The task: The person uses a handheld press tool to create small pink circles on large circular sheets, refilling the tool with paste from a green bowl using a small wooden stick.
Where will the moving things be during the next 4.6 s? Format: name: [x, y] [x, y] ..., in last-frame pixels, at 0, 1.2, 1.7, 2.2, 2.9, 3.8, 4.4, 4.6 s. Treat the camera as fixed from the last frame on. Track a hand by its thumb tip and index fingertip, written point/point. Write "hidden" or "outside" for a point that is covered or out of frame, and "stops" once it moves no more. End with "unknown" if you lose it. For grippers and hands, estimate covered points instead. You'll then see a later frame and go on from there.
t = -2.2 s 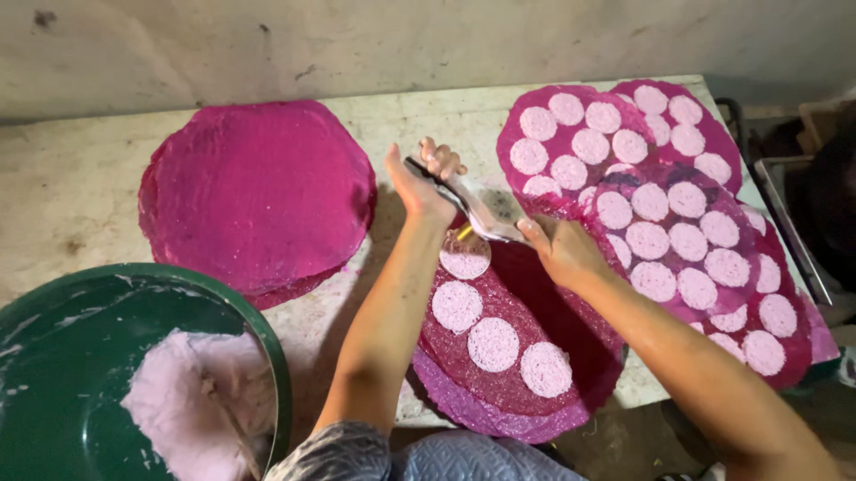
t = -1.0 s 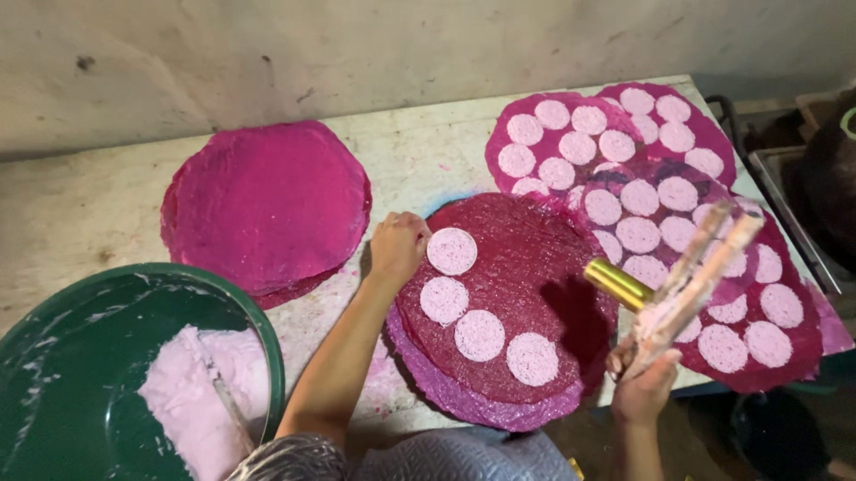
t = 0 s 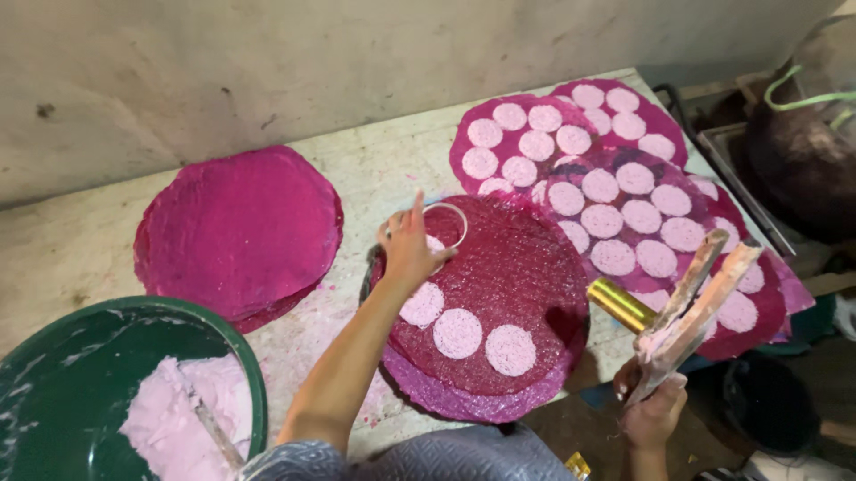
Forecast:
wooden hand press with brass nozzle: [673, 337] hidden outside outside outside outside outside outside
small wooden stick: [218, 434] hidden [142, 376] [254, 352] [255, 416] [123, 453] [93, 430] [55, 450]
thin white ring mold: [443, 226] [419, 219] stops
left hand: [460, 257]/[417, 190] [233, 477]/[254, 467] outside outside outside outside outside outside
right hand: [689, 378]/[639, 346] outside outside [155, 389]/[159, 372] [180, 471]/[162, 479] outside outside outside

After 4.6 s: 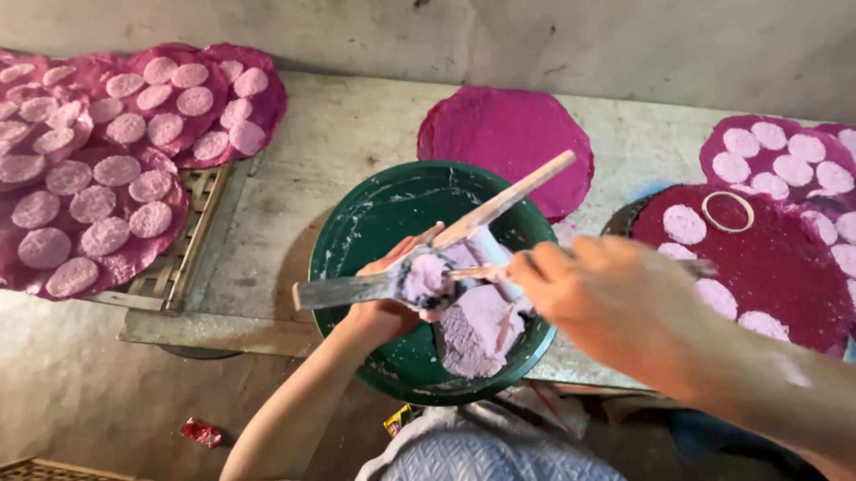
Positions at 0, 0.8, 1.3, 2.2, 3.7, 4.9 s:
wooden hand press with brass nozzle: [423, 270] [396, 230] [379, 204] [693, 351] outside [790, 256]
small wooden stick: [488, 273] [455, 300] [447, 309] [464, 318] stops
dark red round sheets on a tray: [736, 271] [736, 271] [736, 271] [736, 271] [707, 292] [755, 269]
left hand: [441, 292]/[438, 233] [412, 249]/[394, 201] [399, 227]/[373, 191] [640, 378]/[645, 347] [640, 281]/[620, 259] [701, 199]/[712, 183]
right hand: [562, 292]/[529, 266] [487, 329]/[474, 305] [478, 336]/[466, 316] [813, 403]/[849, 372] [854, 358]/[833, 315] [853, 274]/[800, 310]

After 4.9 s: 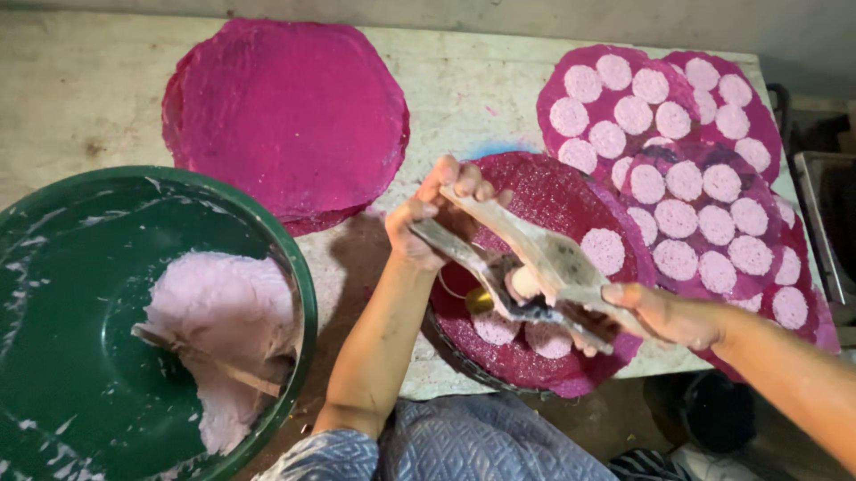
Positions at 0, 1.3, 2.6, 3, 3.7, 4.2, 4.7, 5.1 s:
wooden hand press with brass nozzle: [535, 274] [471, 233] [601, 249] [635, 275] [705, 336] [574, 271] [549, 259] [551, 241]
thin white ring mold: [464, 275] [464, 275] [465, 268] [467, 264] [534, 272] [527, 273] stops
left hand: [426, 212]/[441, 189] [366, 146]/[384, 154] [454, 297]/[463, 224] [456, 296]/[462, 223] [538, 279]/[536, 215] [479, 161]/[505, 190] [458, 179]/[475, 197] [462, 153]/[479, 175]
right hand: [603, 287]/[563, 318] [514, 255]/[522, 292] [640, 320]/[571, 281] [665, 344]/[604, 301] [731, 406]/[664, 357] [614, 284]/[618, 340] [591, 272]/[599, 313] [587, 261]/[581, 272]

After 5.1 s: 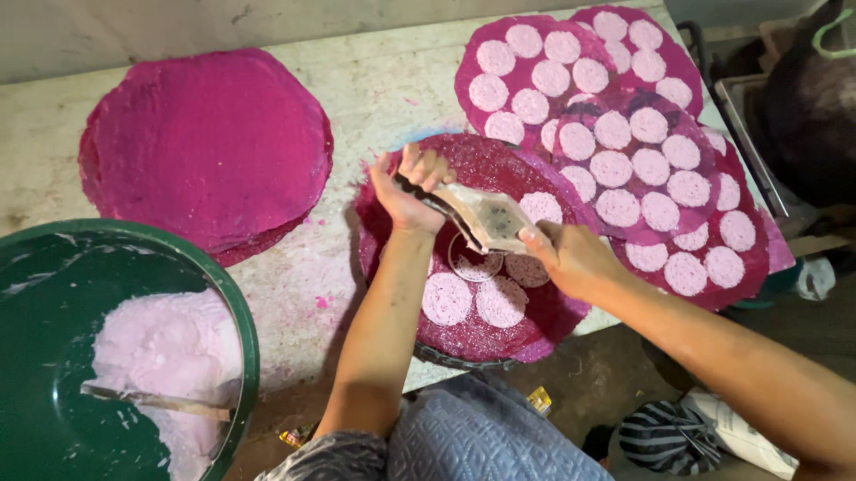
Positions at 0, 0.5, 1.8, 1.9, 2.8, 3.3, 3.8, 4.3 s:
wooden hand press with brass nozzle: [490, 220] [504, 226] [592, 241] [608, 261] [693, 315] [575, 380] [284, 457] outside
small wooden stick: [158, 402] [158, 402] [158, 402] [158, 402] [158, 402] [158, 402] [158, 402] [270, 350]
thin white ring mold: [475, 255] [475, 255] [486, 264] [486, 265] [495, 210] [470, 197] stops
left hand: [384, 152]/[405, 171] [401, 163]/[420, 177] [466, 285]/[477, 253] [465, 284]/[476, 251] [504, 247]/[500, 170] [566, 443]/[601, 374] outside/[338, 466] outside
right hand: [525, 232]/[529, 244] [539, 235]/[539, 246] [620, 283]/[577, 298] [633, 303]/[587, 308] [713, 360]/[653, 325] [622, 434]/[636, 382] outside outside

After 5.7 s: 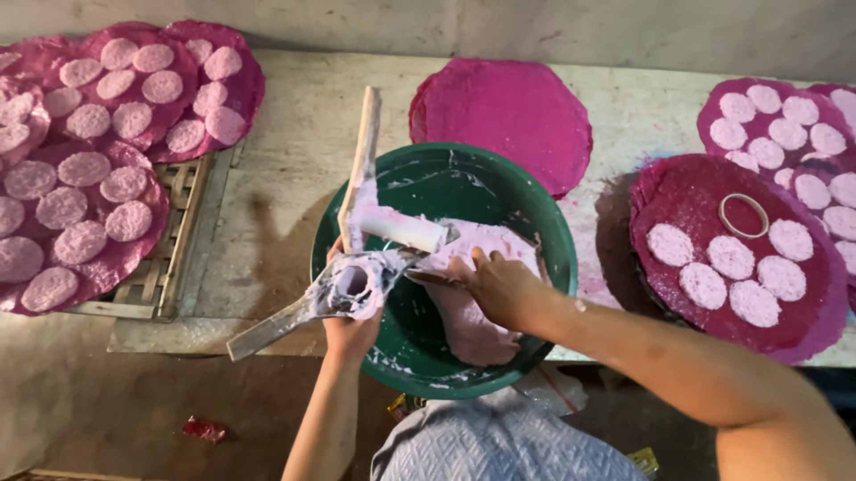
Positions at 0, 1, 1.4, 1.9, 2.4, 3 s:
wooden hand press with brass nozzle: [354, 267] [351, 277] [366, 260] [430, 261] [423, 254] [417, 246]
small wooden stick: [439, 279] [495, 345] [533, 358] [497, 269] [475, 271] [493, 262]
left hand: [386, 276]/[357, 238] [384, 291]/[349, 248] [393, 272]/[363, 223] [446, 298]/[440, 229] [441, 297]/[428, 222] [438, 272]/[437, 206]
right hand: [481, 288]/[466, 264] [517, 351]/[509, 339] [576, 363]/[550, 350] [558, 285]/[521, 265] [546, 315]/[503, 276] [584, 296]/[530, 250]

